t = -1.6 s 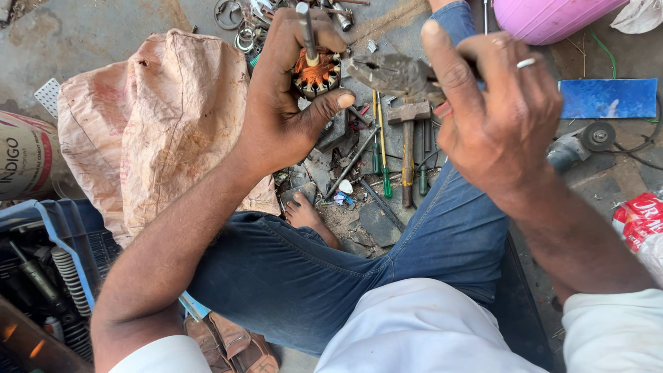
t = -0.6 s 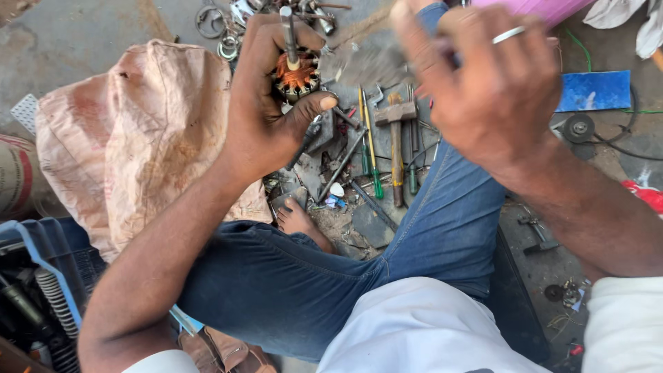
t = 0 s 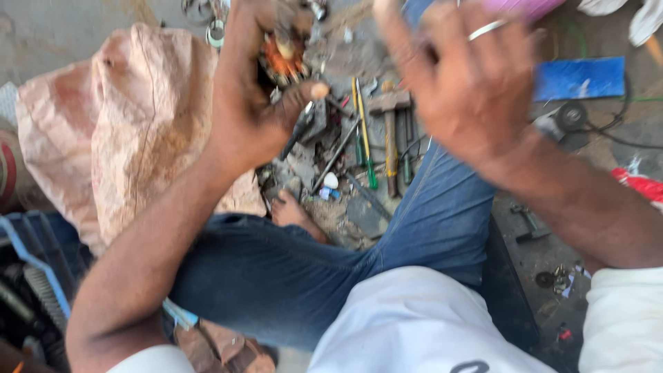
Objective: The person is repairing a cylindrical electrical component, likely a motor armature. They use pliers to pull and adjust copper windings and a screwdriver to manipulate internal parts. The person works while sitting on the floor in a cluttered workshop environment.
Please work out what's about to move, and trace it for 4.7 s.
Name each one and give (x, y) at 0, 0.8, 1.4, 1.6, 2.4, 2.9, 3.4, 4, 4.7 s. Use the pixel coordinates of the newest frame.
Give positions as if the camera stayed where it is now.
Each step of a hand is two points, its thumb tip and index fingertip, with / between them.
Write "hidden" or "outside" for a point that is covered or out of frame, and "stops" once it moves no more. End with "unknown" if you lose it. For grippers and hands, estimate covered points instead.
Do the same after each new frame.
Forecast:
motor armature with copper windings: (285, 54) (285, 59) (296, 52) (299, 51) (301, 52) (226, 26) (294, 63) (292, 69) (296, 60)
red-handled pliers: (388, 54) (360, 119) (350, 119) (350, 120) (353, 117) (368, 127) (389, 107) (396, 55) (372, 73)
small red insulation strip: hidden hidden hidden hidden (321, 57) (335, 84) hidden hidden hidden
left hand: (335, 94)/(299, 37) (294, 75)/(275, 41) (313, 80)/(284, 37) (317, 80)/(286, 36) (327, 78)/(295, 53) (233, 34)/outside (270, 46)/(288, 27) (259, 55)/(289, 36) (248, 68)/(300, 41)
right hand: (433, 49)/(396, 8) (358, 158)/(351, 147) (347, 157)/(338, 152) (346, 157)/(337, 151) (345, 151)/(335, 134) (364, 159)/(356, 152) (383, 142)/(379, 128) (455, 59)/(422, 18) (441, 50)/(411, 4)

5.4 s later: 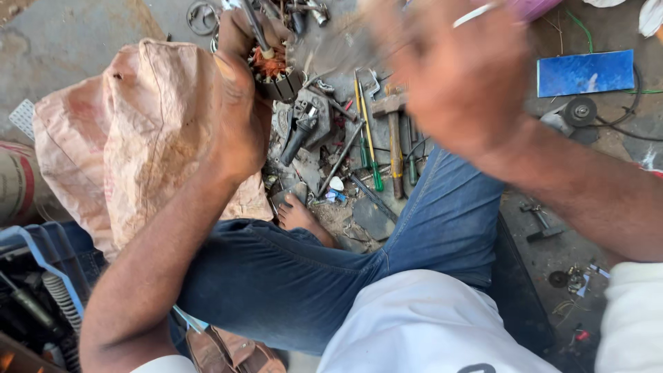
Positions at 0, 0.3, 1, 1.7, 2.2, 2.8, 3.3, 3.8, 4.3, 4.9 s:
motor armature with copper windings: (276, 73) (272, 79) (275, 75) (279, 73) (283, 74) (234, 54) (285, 69) (295, 85) stops
red-handled pliers: (357, 44) (350, 65) (332, 129) (333, 123) (330, 123) (350, 124) (356, 120) (379, 87) (377, 72) (397, 66)
small red insulation strip: hidden hidden (285, 87) (292, 83) (295, 80) (309, 86) hidden hidden hidden hidden
left hand: (221, 77)/(272, 43) (219, 72)/(266, 44) (262, 68)/(248, 50) (275, 63)/(258, 52) (279, 68)/(253, 39) (252, 52)/(192, 8) (306, 92)/(288, 40) (331, 110)/(302, 76) (321, 107)/(303, 65) (309, 117)/(294, 64)
right hand: (407, 45)/(379, 4) (403, 51)/(371, 8) (336, 167)/(326, 157) (332, 159)/(332, 142) (325, 155)/(314, 139) (348, 153)/(348, 131) (356, 152)/(353, 137) (405, 85)/(394, 53) (414, 78)/(400, 29) (426, 69)/(405, 24)

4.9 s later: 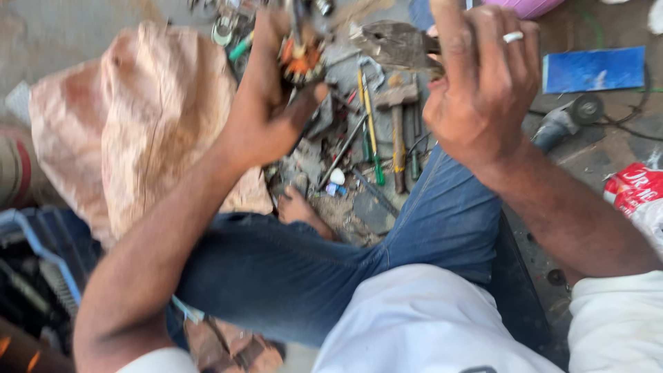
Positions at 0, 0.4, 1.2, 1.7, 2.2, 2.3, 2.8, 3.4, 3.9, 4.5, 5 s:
motor armature with copper windings: (301, 60) (294, 49) (305, 48) (243, 25) (308, 67) (310, 68) (307, 64) (308, 76) (302, 65) (307, 68) (310, 61)
red-handled pliers: (409, 48) (369, 106) (357, 114) (361, 120) (384, 103) (382, 98) (423, 54) (379, 86) (378, 111) (358, 126) (359, 125)
small red insulation strip: hidden hidden (326, 60) (324, 83) hidden hidden hidden hidden hidden hidden hidden
left hand: (315, 99)/(303, 41) (309, 64)/(288, 16) (321, 66)/(295, 33) (257, 30)/outside (346, 101)/(315, 49) (348, 104)/(317, 51) (343, 97)/(316, 49) (341, 107)/(317, 51) (323, 84)/(313, 53) (302, 66)/(313, 46) (323, 79)/(319, 52)
right hand: (439, 53)/(422, 2) (368, 140)/(361, 134) (354, 148)/(341, 131) (355, 147)/(355, 137) (383, 121)/(385, 78) (391, 115)/(392, 69) (449, 67)/(430, 11) (423, 63)/(392, 25) (372, 144)/(368, 136) (360, 171)/(341, 143) (358, 167)/(347, 155)

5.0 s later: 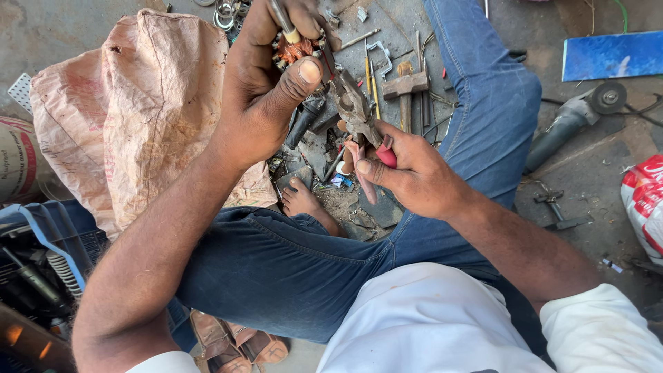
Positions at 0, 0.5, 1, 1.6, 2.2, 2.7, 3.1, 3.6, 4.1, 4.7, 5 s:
motor armature with copper windings: (301, 53) (308, 48) (248, 18) (320, 70) (320, 63) (315, 59) (308, 69) (302, 50) (305, 45) (255, 15) (290, 37)
red-handled pliers: (359, 119) (362, 118) (363, 131) (388, 108) (417, 50) (425, 32) (383, 83) (359, 109) (360, 108) (362, 117) (376, 105)
small red insulation strip: hidden (332, 61) (334, 86) hidden hidden hidden hidden hidden hidden hidden hidden
small red insulation strip: hidden hidden hidden hidden hidden hidden hidden hidden (326, 50) (329, 74) hidden
left hand: (317, 74)/(312, 42) (324, 67)/(314, 41) (248, 19)/outside (357, 108)/(340, 52) (360, 102)/(338, 35) (352, 98)/(322, 19) (346, 91)/(324, 27) (313, 68)/(304, 28) (326, 68)/(309, 35) (270, 32)/outside (314, 67)/(292, 3)
right hand: (358, 164)/(347, 151) (356, 153)/(348, 147) (358, 163)/(354, 158) (387, 136)/(390, 86) (480, 52)/(452, 7) (475, 46)/outside (422, 79)/(406, 30) (360, 150)/(351, 141) (359, 143)/(351, 137) (358, 148)/(350, 135) (371, 142)/(366, 133)

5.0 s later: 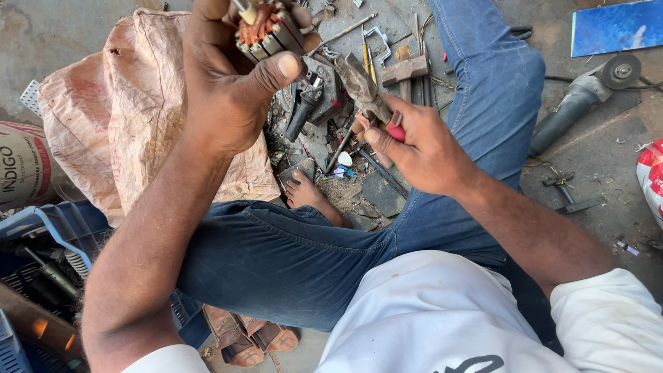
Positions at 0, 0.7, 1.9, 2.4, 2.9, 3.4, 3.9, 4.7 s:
motor armature with copper windings: (268, 33) (301, 50) (304, 47) (281, 47) (288, 47) (291, 50) (255, 46) (307, 62)
red-handled pliers: (369, 97) (391, 51) (422, 35) (361, 121) (359, 114) (362, 113) (363, 128) (419, 60)
small red insulation strip: hidden hidden hidden hidden hidden (325, 54) (336, 83) hidden
left hand: (296, 63)/outside (335, 84)/(306, 10) (327, 87)/(301, 31) (306, 74)/(295, 37) (309, 74)/(296, 35) (318, 75)/(302, 45) (260, 39)/(259, 43) (339, 103)/(322, 51)
right hand: (365, 136)/(360, 126) (471, 23)/outside (449, 54)/(405, 7) (357, 160)/(349, 148) (354, 157)/(343, 132) (354, 147)/(339, 124) (359, 157)/(351, 149) (479, 64)/(437, 14)

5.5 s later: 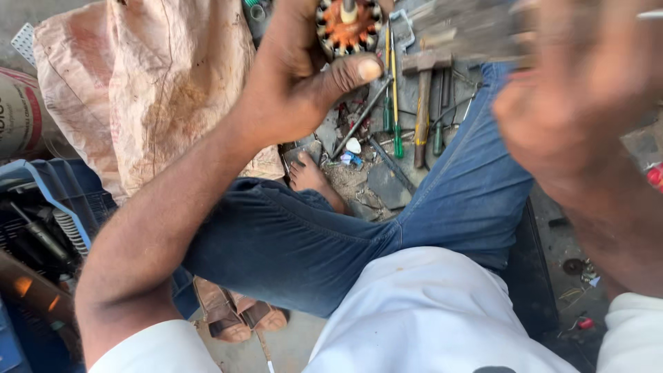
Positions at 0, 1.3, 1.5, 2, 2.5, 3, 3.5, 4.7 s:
motor armature with copper windings: (349, 25) (333, 37) (335, 37) (339, 37) (339, 39) (339, 39) (316, 18) (346, 29)
red-handled pliers: (482, 31) (387, 104) (385, 104) (385, 107) (390, 107) (394, 107) (395, 113) (383, 109)
left hand: (370, 82)/outside (355, 67)/(325, 28) (358, 70)/(329, 26) (360, 69)/(336, 20) (372, 74)/(336, 36) (372, 75)/(339, 34) (306, 24)/outside (369, 58)/(335, 10)
right hand: (528, 60)/outside (381, 147)/(377, 139) (380, 149)/(376, 140) (380, 152)/(376, 143) (381, 149)/(382, 133) (387, 143)/(387, 116) (385, 149)/(385, 138) (370, 145)/(367, 131)

